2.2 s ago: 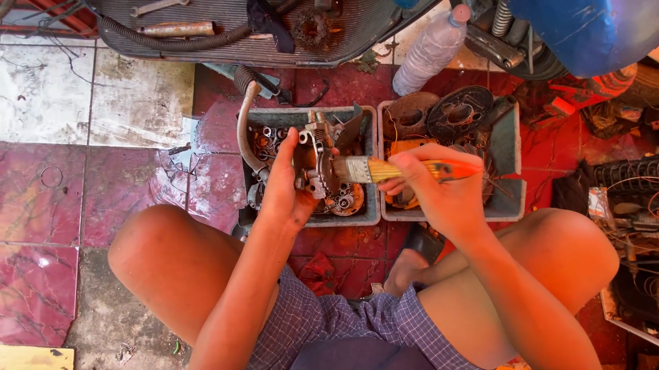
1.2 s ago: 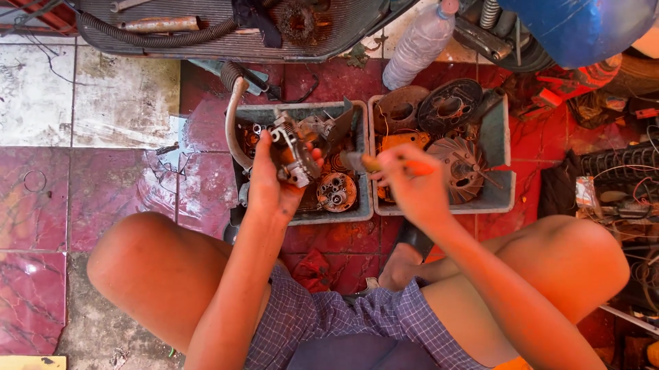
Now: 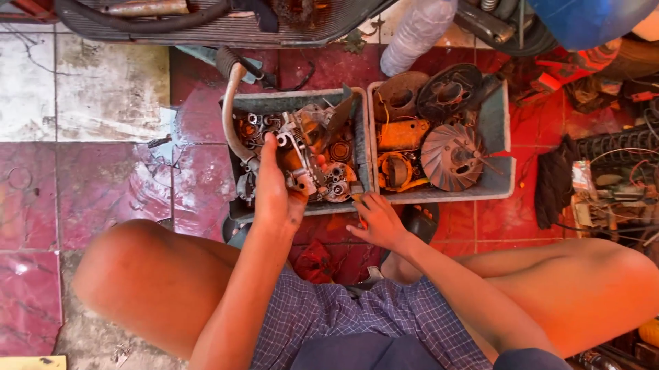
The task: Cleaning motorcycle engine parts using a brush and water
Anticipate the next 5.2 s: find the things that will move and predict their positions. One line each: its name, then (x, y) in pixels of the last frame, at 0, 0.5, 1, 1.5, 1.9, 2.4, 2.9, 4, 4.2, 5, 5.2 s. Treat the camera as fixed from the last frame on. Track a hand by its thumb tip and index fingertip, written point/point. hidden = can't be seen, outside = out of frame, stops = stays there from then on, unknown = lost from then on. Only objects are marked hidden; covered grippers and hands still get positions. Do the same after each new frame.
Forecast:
small metal engine part: (297, 159) (302, 163) (302, 172) (303, 177) (306, 186) (321, 191) (328, 189) (331, 184) (333, 186) (314, 182) (316, 181)
clear plastic water bottle: (417, 32) (417, 32) (417, 31) (418, 25) (449, 53) (484, 150) (474, 145) (421, 147) (436, 124) (444, 145) (453, 144)
left hand: (274, 137)/(304, 145) (279, 136)/(307, 143) (273, 145)/(312, 150) (278, 151)/(307, 155) (281, 158)/(309, 164) (292, 162)/(308, 176) (303, 160)/(309, 176) (304, 167)/(317, 173) (313, 155)/(311, 166) (288, 159)/(316, 163) (287, 159)/(319, 164)
right hand: (350, 226)/(355, 206) (392, 92)/(443, 63) (404, 46)/(436, 33) (404, 42)/(438, 25) (425, 75)/(462, 44) (454, 150)/(442, 118) (436, 156)/(425, 137) (438, 152)/(440, 117) (436, 134)/(451, 99) (435, 156)/(417, 139) (436, 155)/(417, 141)

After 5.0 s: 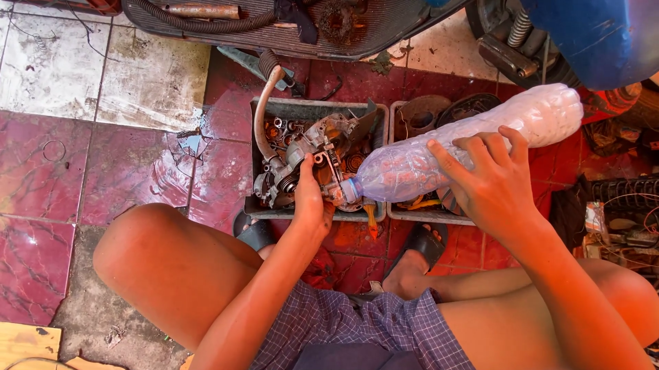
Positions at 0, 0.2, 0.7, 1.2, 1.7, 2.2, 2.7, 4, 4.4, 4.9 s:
small metal engine part: (331, 180) (333, 178) (332, 178) (332, 177) (328, 173) (323, 165) (324, 168) (338, 173) stops
clear plastic water bottle: (463, 146) (472, 142) (475, 140) (475, 141) (494, 93) (478, 110) (521, 74) (469, 113) (474, 111) (488, 105)
left hand: (310, 153)/(334, 163) (309, 153)/(338, 163) (312, 156)/(334, 164) (312, 154)/(328, 166) (307, 147)/(331, 151) (302, 142)/(326, 150) (305, 141)/(327, 151) (322, 140)/(332, 156) (314, 145)/(338, 156) (324, 143)/(338, 155)
right hand: (451, 164)/(436, 145) (452, 163)/(436, 147) (452, 162)/(434, 151) (449, 164)/(441, 146) (481, 126)/(496, 94) (464, 146)/(479, 114) (485, 118)/(503, 97) (443, 144)/(424, 121) (449, 140)/(428, 122) (451, 139)/(426, 126)

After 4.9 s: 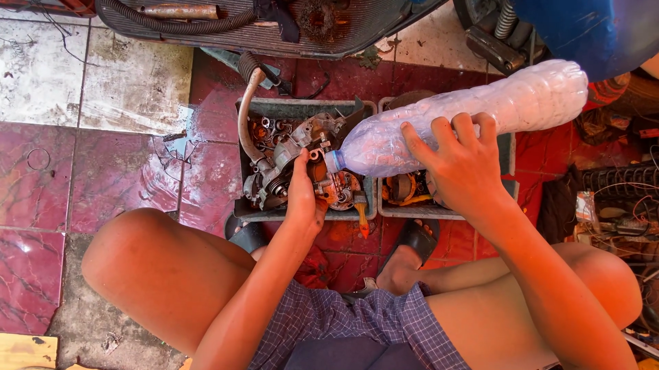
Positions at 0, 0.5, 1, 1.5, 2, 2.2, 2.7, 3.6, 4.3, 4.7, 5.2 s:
small metal engine part: (325, 177) (327, 177) (331, 178) (328, 173) (313, 172) (307, 171) (309, 177) (329, 180) (345, 174) (344, 177) (354, 179)
paintbrush with yellow and orange handle: (361, 215) (361, 215) (361, 215) (361, 215) (361, 215) (361, 215) (361, 215) (396, 181) (360, 191) (357, 194) (371, 184)
clear plastic water bottle: (458, 119) (461, 117) (458, 120) (446, 88) (449, 38) (420, 58) (421, 51) stops
left hand: (308, 147)/(324, 157) (309, 142)/(317, 156) (313, 149)/(316, 163) (308, 140)/(319, 154) (291, 150)/(319, 158) (292, 124)/(304, 151) (287, 149)/(316, 157) (313, 149)/(323, 160) (332, 154)/(340, 166) (330, 155)/(340, 166) (351, 156)/(343, 158)
right hand: (434, 141)/(409, 127) (432, 143)/(410, 127) (431, 147)/(406, 130) (445, 112)/(454, 93) (431, 46)/(458, 43) (410, 68)/(431, 59) (380, 235)/(356, 208) (401, 177)/(395, 173) (357, 192)/(351, 188) (355, 198)/(348, 193) (361, 181)/(360, 190)

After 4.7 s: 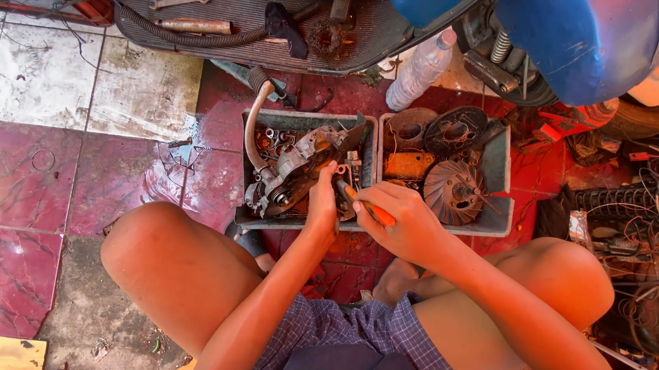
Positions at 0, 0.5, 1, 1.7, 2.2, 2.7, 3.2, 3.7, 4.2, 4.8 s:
small metal engine part: (346, 187) (357, 188) (368, 184) (352, 180) (338, 187) (340, 187) (348, 188) (330, 182) (346, 187) (352, 196)
paintbrush with yellow and orange handle: (360, 200) (374, 193) (376, 209) (361, 213) (378, 197) (375, 194) (384, 207) (413, 197) (384, 205) (403, 206)
left hand: (333, 164)/(342, 176) (355, 165)/(346, 168) (360, 172)/(373, 183) (332, 171)/(344, 172) (313, 166)/(328, 164) (318, 164)/(333, 161) (330, 173)/(343, 169) (313, 163)/(314, 161) (329, 168)/(340, 171) (343, 166)/(345, 169)
right hand: (358, 205)/(351, 201) (364, 190)/(363, 198) (365, 199)/(366, 207) (351, 216)/(350, 216) (374, 190)/(364, 194) (380, 194)/(368, 194) (372, 202)/(364, 207) (412, 197)/(403, 196) (373, 204)/(367, 203) (394, 202)/(391, 211)

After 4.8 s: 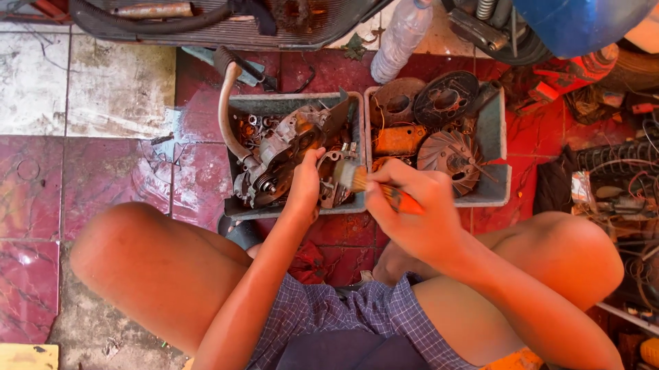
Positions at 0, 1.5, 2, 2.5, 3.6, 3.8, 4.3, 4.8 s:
small metal engine part: (336, 179) (346, 210) (351, 218) (362, 224) (355, 215) (357, 213) (356, 213) (357, 219)
paintbrush with yellow and orange handle: (375, 185) (378, 200) (384, 201) (382, 189) (369, 207) (376, 213) (367, 208) (382, 198)
left hand: (322, 148)/(328, 151) (347, 185)/(360, 204) (345, 189)/(361, 206) (355, 200)/(367, 218) (351, 193)/(357, 205) (349, 191)/(360, 202) (350, 191)/(361, 205) (354, 195)/(364, 209)
right hand: (370, 182)/(368, 191) (375, 205)/(387, 210) (382, 210)/(387, 213) (384, 186)/(384, 189) (373, 224)/(378, 230) (376, 234)/(388, 236) (369, 228)/(382, 234) (385, 197)/(381, 207)

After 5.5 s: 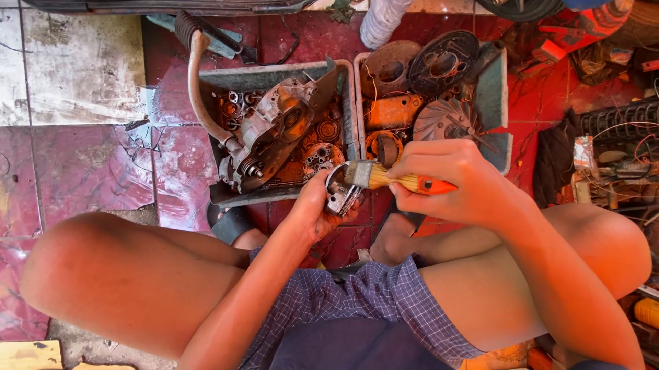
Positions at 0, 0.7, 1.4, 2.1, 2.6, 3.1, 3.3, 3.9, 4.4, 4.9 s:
small metal engine part: (342, 190) (342, 195) (346, 190) (332, 176) (334, 172) (319, 170) (321, 172) (317, 167) (323, 167) (324, 163)
paintbrush with yellow and orange handle: (393, 179) (367, 188) (385, 191) (388, 182) (370, 203) (340, 196) (347, 191) (351, 201) (360, 189) (361, 193)
left hand: (335, 171)/(346, 183) (342, 167)/(346, 183) (342, 159)/(351, 165) (316, 148)/(328, 147) (318, 150)/(327, 158) (299, 143)/(308, 151) (307, 146)/(315, 157) (301, 142)/(308, 146) (310, 142)/(317, 146) (309, 138)/(316, 141)
right hand: (390, 185)/(392, 187) (365, 193)/(369, 201) (380, 195)/(387, 201) (380, 190)/(383, 191) (365, 207)/(364, 206) (347, 213)/(338, 207) (347, 205)/(341, 195) (358, 219)/(352, 213) (357, 195)/(350, 190) (359, 203)/(357, 199)

